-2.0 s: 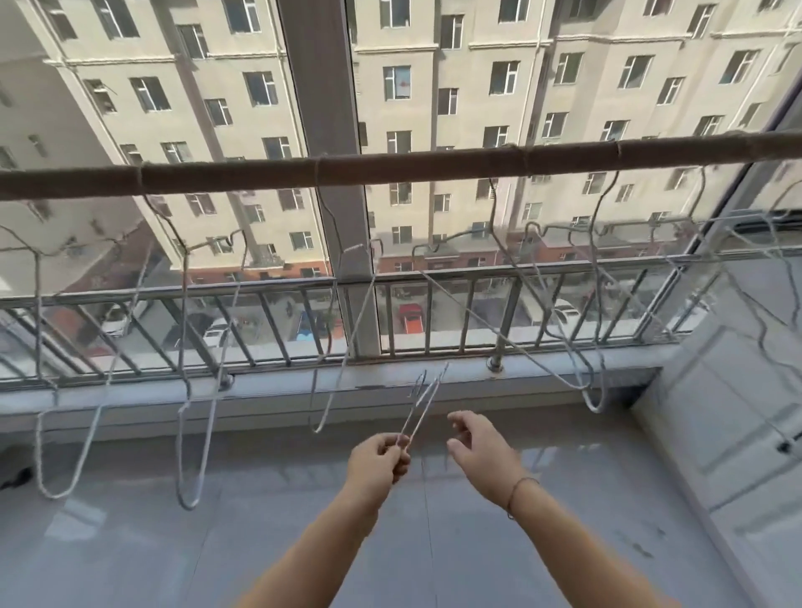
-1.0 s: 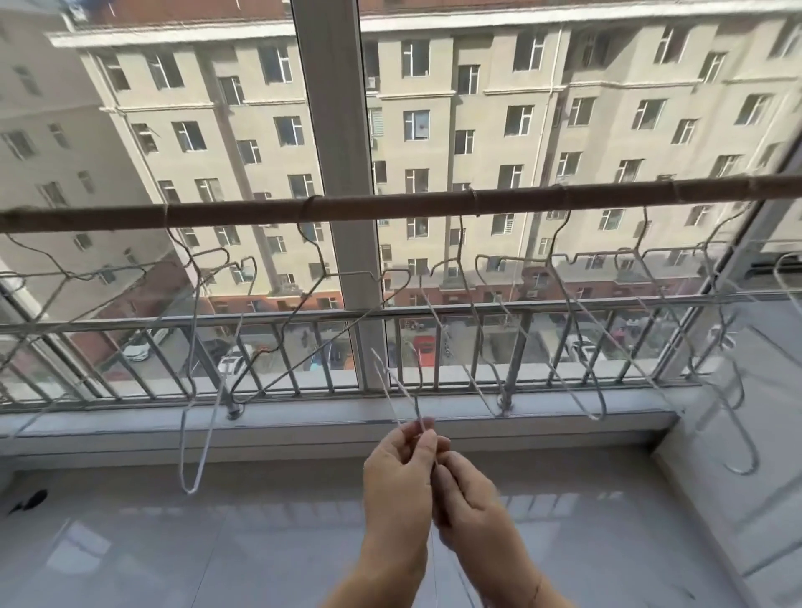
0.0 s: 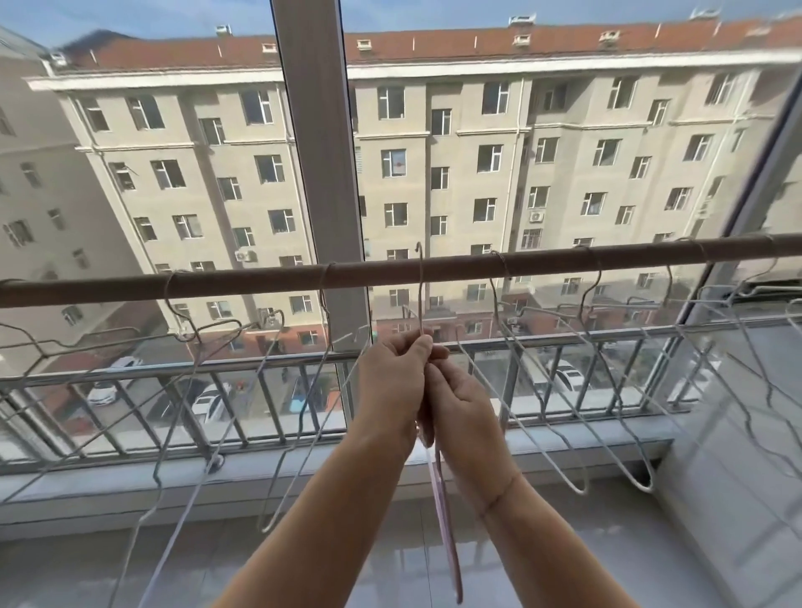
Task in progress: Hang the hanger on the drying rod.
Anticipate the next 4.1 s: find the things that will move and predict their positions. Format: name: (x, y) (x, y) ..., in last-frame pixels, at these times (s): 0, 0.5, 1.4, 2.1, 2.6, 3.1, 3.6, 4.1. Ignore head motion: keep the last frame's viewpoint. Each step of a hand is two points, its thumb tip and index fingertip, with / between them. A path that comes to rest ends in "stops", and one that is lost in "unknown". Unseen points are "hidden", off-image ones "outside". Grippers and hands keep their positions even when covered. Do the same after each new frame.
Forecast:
pink wire hanger: (430, 420) (416, 371) (392, 382) stops
white wire hanger: (520, 370) (520, 370) (488, 372) (506, 543) (568, 525) (546, 420) (512, 370) (530, 377)
left hand: (426, 335)/(443, 334) (473, 331)/(462, 319) (474, 343)/(489, 345) (489, 516)/(513, 526) (552, 500)/(538, 512) (521, 371)/(547, 380) (494, 332)/(516, 340) (500, 329)/(488, 316)
right hand: (425, 360)/(400, 372) (512, 371)/(490, 352) (486, 386)/(475, 373) (530, 514)/(511, 496) (571, 562)/(556, 562) (538, 435)/(518, 421) (515, 384)/(496, 377) (573, 391)/(564, 370)

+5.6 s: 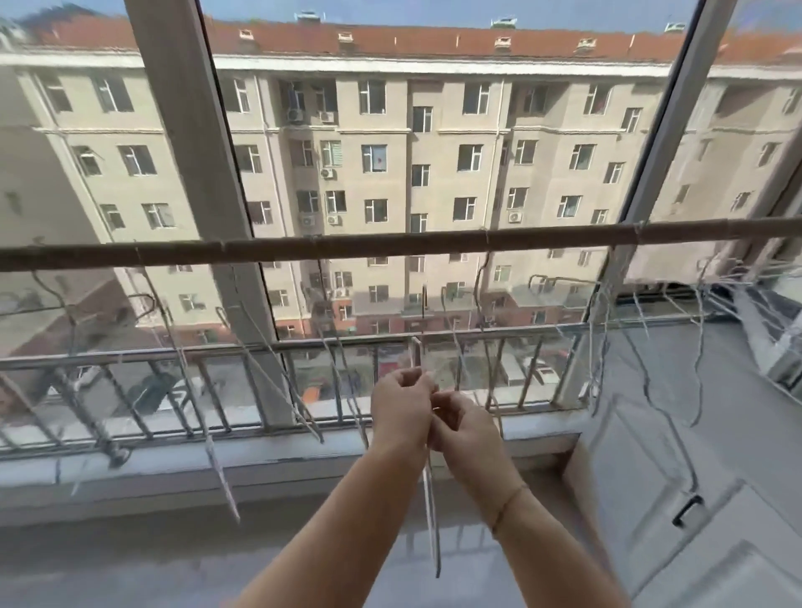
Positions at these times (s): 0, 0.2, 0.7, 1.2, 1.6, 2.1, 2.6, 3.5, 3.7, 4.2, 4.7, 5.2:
pale pink wire hanger: (426, 426) (422, 483) (414, 508) (464, 541) (468, 503) (468, 398) (441, 378) (446, 373) stops
pale blue wire hanger: hidden hidden hidden hidden hidden hidden hidden (649, 372) (642, 373) (637, 371) (616, 374) (636, 371)
left hand: (430, 376)/(431, 373) (423, 423)/(430, 424) (385, 519)/(397, 519) (396, 490)/(380, 500) (455, 453)/(460, 449) (463, 356)/(479, 350) (431, 336)/(448, 334) (639, 341)/(641, 334) (629, 349)/(644, 347) (638, 353)/(624, 341) (635, 355)/(617, 337) (639, 353)/(627, 338)
right hand: (417, 410)/(413, 404) (431, 443)/(419, 447) (437, 491)/(423, 471) (489, 544)/(470, 550) (470, 493)/(450, 482) (471, 396)/(451, 385) (438, 372)/(420, 364) (678, 405)/(674, 383) (652, 423)/(651, 403) (631, 414)/(645, 399) (610, 403)/(630, 382) (625, 411)/(640, 387)

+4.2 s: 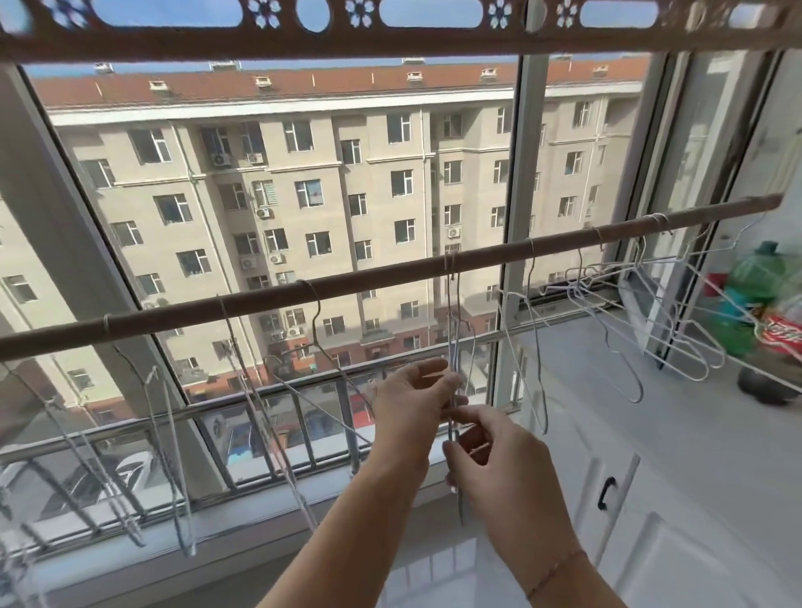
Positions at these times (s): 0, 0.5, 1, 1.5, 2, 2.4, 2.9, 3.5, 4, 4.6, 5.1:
pale blue wire hanger: (454, 395) (440, 400) (458, 393) (476, 393) (454, 384) (427, 432) (425, 522) (469, 539) (469, 461) (432, 403) (430, 380)
left hand: (457, 376)/(450, 365) (457, 378)/(446, 362) (464, 374)/(456, 360) (469, 362)/(473, 367) (448, 347)/(461, 353) (405, 394)/(413, 391) (408, 567)/(420, 553) (450, 528)/(446, 535) (461, 416)/(471, 412) (409, 335)/(422, 338) (424, 319)/(417, 310)
right hand: (444, 440)/(439, 427) (425, 433)/(435, 410) (441, 437)/(444, 413) (481, 442)/(483, 411) (463, 406)/(450, 383) (438, 459)/(436, 440) (460, 531)/(454, 482) (494, 550)/(485, 568) (464, 435)/(440, 438) (407, 351)/(384, 355) (483, 353)/(495, 323)

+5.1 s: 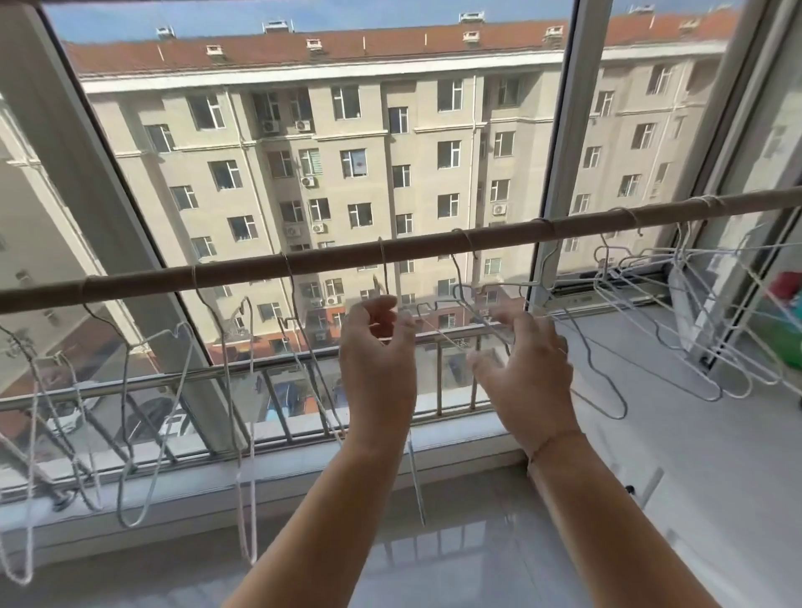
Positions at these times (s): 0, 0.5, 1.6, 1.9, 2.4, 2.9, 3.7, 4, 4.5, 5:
pale blue wire hanger: (399, 376) (420, 377) stops
gray wire hanger: (470, 326) (490, 337) (481, 330) (481, 398) (497, 508) (542, 498) (532, 363) (508, 343) (491, 355) (475, 350)
left hand: (406, 307)/(400, 296) (474, 319)/(481, 316) (473, 309)/(471, 305) (465, 383)/(469, 374) (453, 493)/(468, 482) (512, 431)/(505, 443) (517, 322)/(522, 320) (497, 299)/(500, 297) (481, 314)/(496, 313) (474, 317)/(478, 311)
right hand: (474, 348)/(493, 317) (495, 365)/(482, 368) (484, 328)/(469, 332) (499, 378)/(485, 369) (514, 480)/(505, 490) (554, 467)/(542, 483) (527, 362)/(508, 353) (509, 344)/(491, 339) (489, 407)/(480, 377) (475, 387)/(471, 365)

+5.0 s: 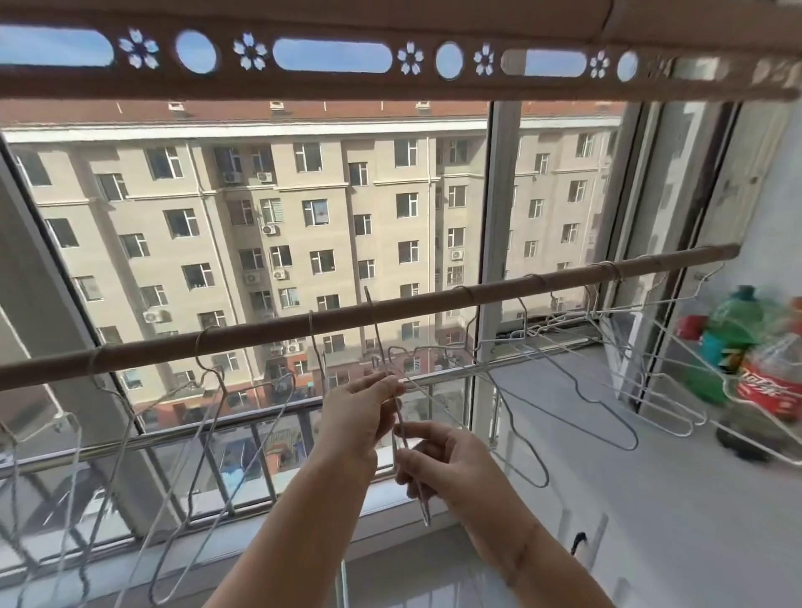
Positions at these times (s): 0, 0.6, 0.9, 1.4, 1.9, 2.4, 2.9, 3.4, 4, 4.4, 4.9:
gray wire hanger: (558, 370) (558, 370) (558, 370) (541, 373) (537, 353) (545, 353) (527, 438) (550, 525) (588, 459) (578, 378) (543, 382)
left hand: (398, 380)/(401, 374) (390, 381)/(356, 383) (512, 341)/(499, 324) (533, 352)/(533, 354) (527, 332)/(534, 321) (529, 319)/(543, 325) (524, 467)/(533, 467) (512, 490)/(518, 492) (583, 440)/(583, 435) (575, 358)/(579, 355) (532, 360)/(521, 355)
right hand: (394, 455)/(392, 431) (504, 414)/(498, 398) (572, 375)/(568, 355) (547, 385)/(546, 389) (537, 371)/(539, 390) (543, 363)/(552, 382) (552, 437)/(545, 425) (591, 510)/(598, 524) (597, 470)/(595, 472) (591, 388)/(580, 396) (565, 400)/(555, 386)

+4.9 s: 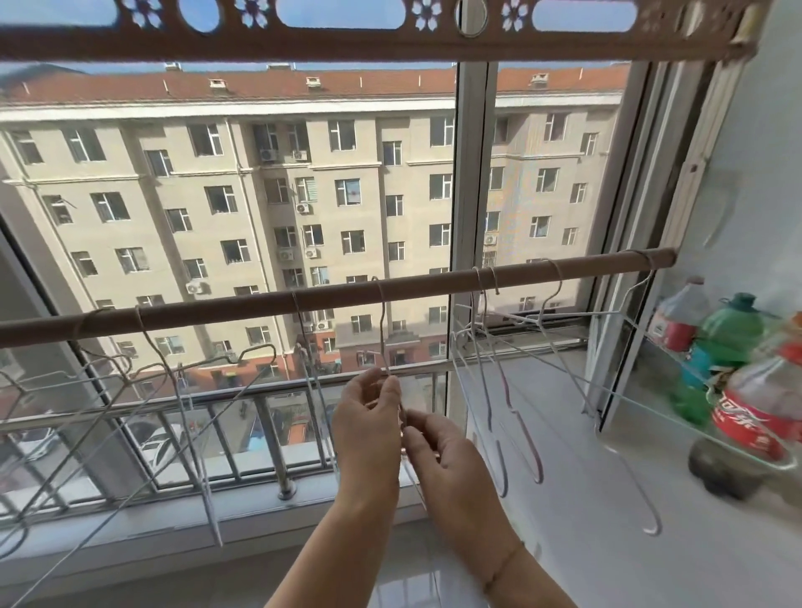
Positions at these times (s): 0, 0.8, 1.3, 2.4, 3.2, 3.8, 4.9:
gray wire hanger: (395, 401) (397, 366) stops
white wire hanger: (482, 382) (486, 365) (478, 366) (467, 534) (504, 489) (458, 362) (443, 375)
left hand: (391, 375)/(387, 366) (481, 356)/(489, 357) (473, 341)/(485, 339) (430, 529)/(448, 532) (510, 454)/(520, 468) (459, 327)/(473, 341) (499, 360)/(499, 344)
right hand: (403, 427)/(389, 411) (479, 436)/(493, 384) (488, 403)/(473, 360) (495, 522)/(486, 512) (509, 513)/(487, 494) (464, 388)/(441, 383) (499, 406)/(502, 407)

